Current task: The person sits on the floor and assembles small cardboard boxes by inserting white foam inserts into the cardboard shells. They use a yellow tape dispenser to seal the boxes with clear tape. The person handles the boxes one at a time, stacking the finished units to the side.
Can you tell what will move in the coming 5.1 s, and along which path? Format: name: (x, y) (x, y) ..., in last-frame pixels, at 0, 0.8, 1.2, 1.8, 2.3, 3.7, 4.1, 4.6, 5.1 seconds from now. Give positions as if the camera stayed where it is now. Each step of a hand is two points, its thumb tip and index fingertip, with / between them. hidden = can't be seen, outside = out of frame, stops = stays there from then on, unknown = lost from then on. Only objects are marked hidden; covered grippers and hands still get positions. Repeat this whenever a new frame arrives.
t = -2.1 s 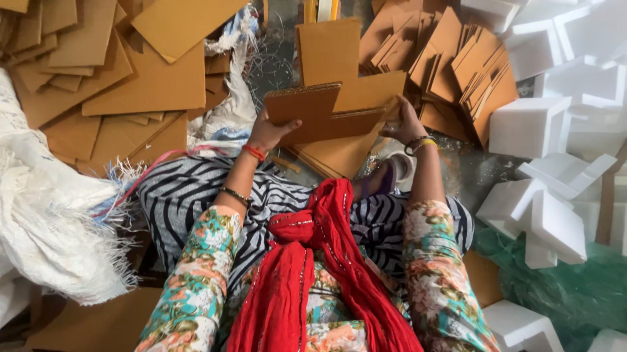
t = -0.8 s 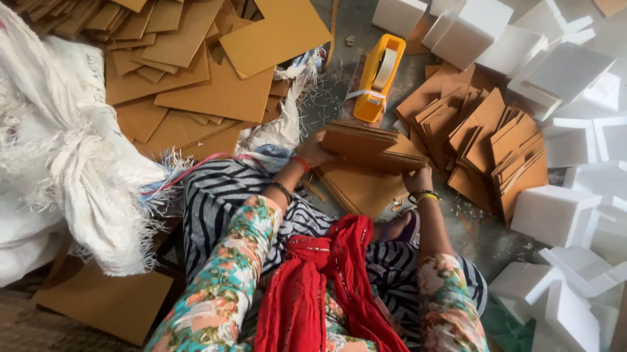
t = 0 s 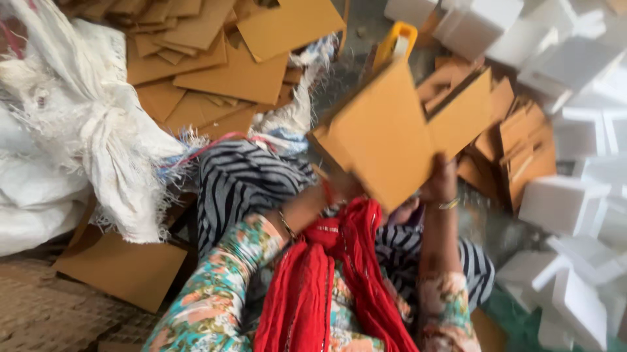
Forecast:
stack of L-shaped cardboard sheets: (397, 132) (381, 148) (376, 146) (372, 145) (374, 151) (394, 150) stops
green plastic bag of foam inserts: (519, 328) (519, 328) (519, 328) (519, 328) (519, 328) outside outside outside outside
left hand: (352, 147)/(376, 150) (332, 132)/(329, 133) (332, 138)/(320, 126) (328, 135)/(318, 126) (332, 143)/(330, 138) (344, 194)/(332, 187) (362, 189)/(371, 173) (579, 269)/(548, 222) outside
right hand: (440, 152)/(431, 135) (415, 152)/(415, 156) (402, 157)/(413, 165) (398, 158)/(429, 160) (398, 164)/(411, 145) outside outside (462, 293)/(462, 295) (575, 348)/outside

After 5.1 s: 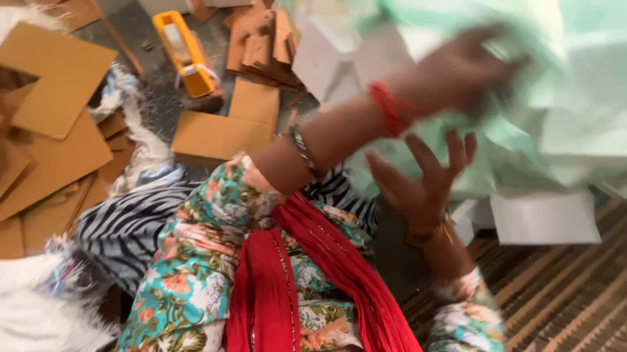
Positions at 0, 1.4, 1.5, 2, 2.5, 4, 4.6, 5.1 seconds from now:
green plastic bag of foam inserts: (509, 98) (455, 71) stops
purple flip-flop: hidden hidden hidden hidden (173, 288) (173, 288) (97, 304) (177, 154)
left hand: (503, 67)/(503, 61) (262, 175)/(241, 162) (246, 179)/(217, 163) (264, 198)/(249, 186) (254, 187)/(256, 187) (200, 263)/(192, 259) (82, 240)/(92, 240) (171, 145)/(169, 143)
right hand: (390, 158)/(417, 151) (443, 130)/(448, 131) (424, 146)/(426, 147) (287, 218)/(275, 208) (295, 162)/(289, 164) (268, 202)/(272, 194) (292, 204)/(301, 195) (286, 210)/(301, 195)

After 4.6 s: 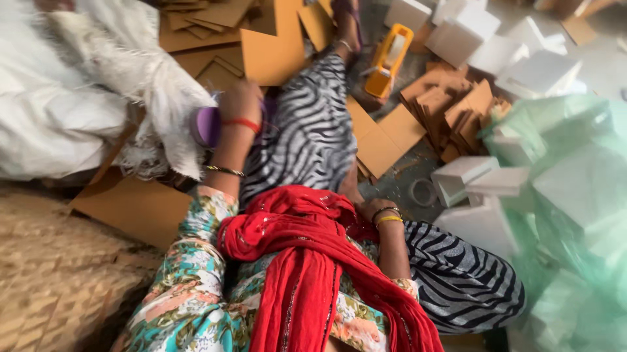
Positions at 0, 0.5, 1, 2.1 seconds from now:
purple flip-flop: (225, 125) (348, 100) (395, 134) (399, 161)
left hand: (252, 83)/(253, 89) (344, 91)/(344, 89) (384, 151)/(386, 134) (347, 187)/(344, 175)
right hand: (357, 208)/(366, 211) (352, 208)/(368, 211) (379, 199)/(392, 206) (380, 204)/(407, 203)

